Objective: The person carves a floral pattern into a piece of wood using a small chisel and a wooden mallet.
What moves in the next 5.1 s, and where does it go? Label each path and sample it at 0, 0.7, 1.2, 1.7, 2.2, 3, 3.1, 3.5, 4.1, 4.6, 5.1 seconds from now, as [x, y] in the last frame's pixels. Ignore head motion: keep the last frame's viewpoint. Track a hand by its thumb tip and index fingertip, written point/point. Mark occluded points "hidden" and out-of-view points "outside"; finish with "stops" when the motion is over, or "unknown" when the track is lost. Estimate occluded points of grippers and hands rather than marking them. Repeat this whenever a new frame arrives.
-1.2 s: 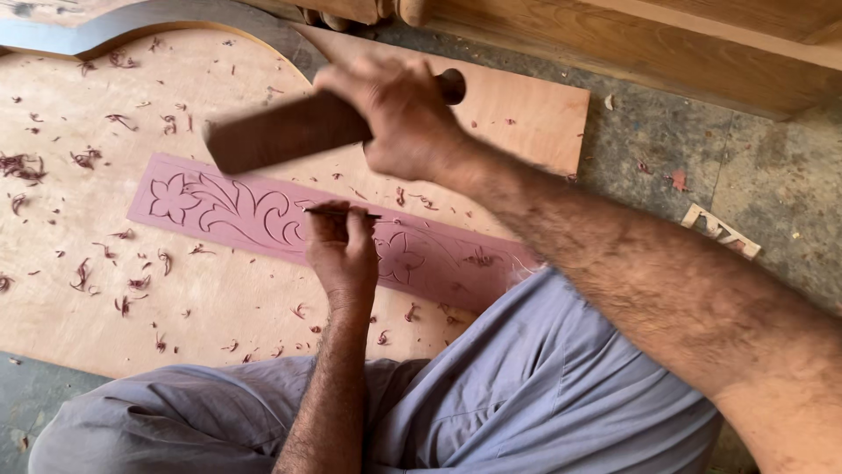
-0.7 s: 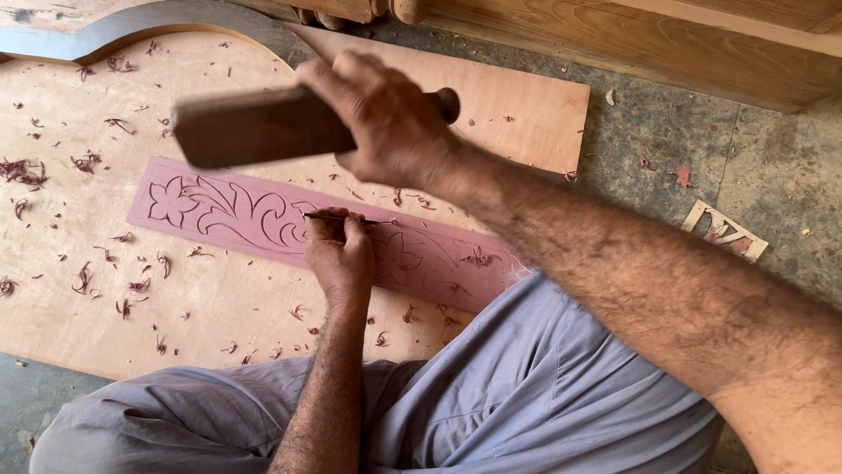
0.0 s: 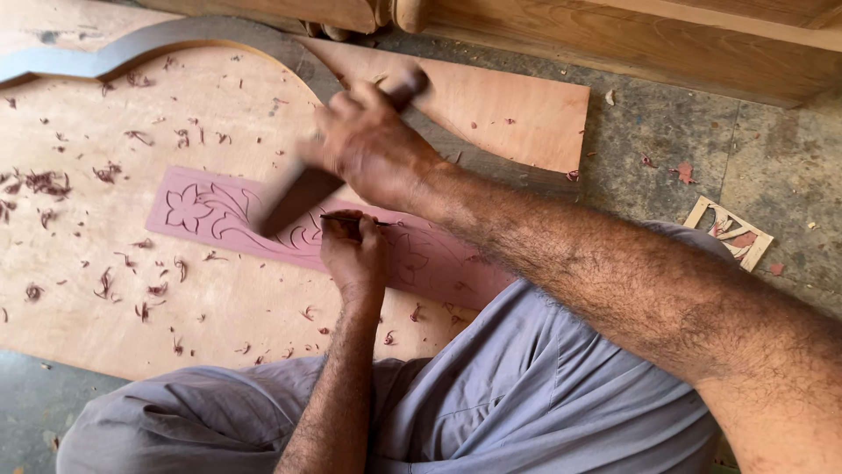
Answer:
dark wooden mallet: [333, 155] [314, 157] [310, 125] [307, 154] [336, 161] [355, 151] [337, 151] [336, 135] [340, 135] [349, 124] [377, 137]
small metal chisel: [353, 219] [358, 214] [358, 216] [359, 213] [360, 215] [365, 215] [365, 210] [371, 210] [376, 206] [383, 205] [383, 208]
left hand: [364, 216]/[360, 212] [372, 216]/[368, 216] [369, 214]/[365, 213] [370, 215]/[367, 212] [376, 215]/[369, 214] [379, 213]/[374, 210] [380, 216]/[375, 213] [384, 211]/[379, 209] [391, 211]/[385, 210] [398, 211]/[390, 207] [401, 210]/[393, 209]
right hand: [323, 150]/[291, 137] [353, 159]/[299, 141] [346, 139]/[303, 85] [322, 152]/[280, 135] [344, 156]/[304, 147] [384, 139]/[319, 124] [372, 149]/[318, 140] [366, 147]/[326, 93] [384, 144]/[331, 106] [390, 135]/[341, 103] [404, 122]/[358, 116]

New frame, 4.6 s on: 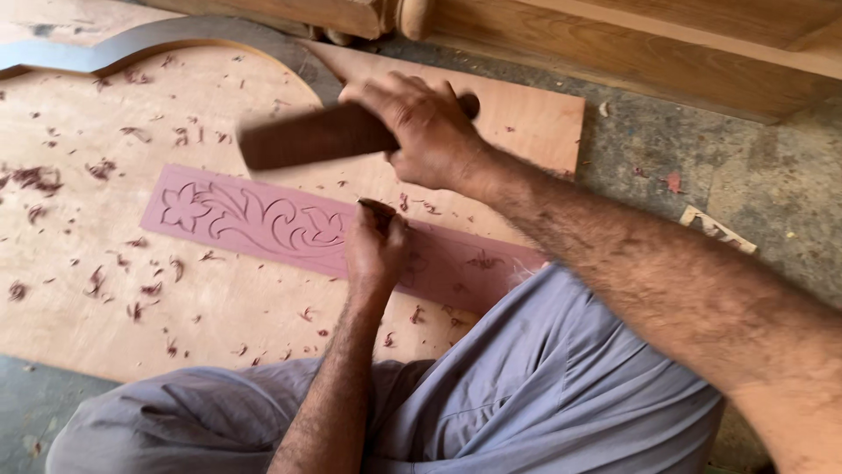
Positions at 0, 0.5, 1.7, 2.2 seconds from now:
dark wooden mallet: [353, 130] [379, 144] [429, 132] [443, 147]
left hand: [397, 218]/[388, 214] [400, 217]/[391, 216] [41, 433]/[72, 367] outside
right hand: [392, 142]/[346, 109] [406, 130]/[361, 123] [449, 149]/[457, 107] [452, 143]/[469, 100]

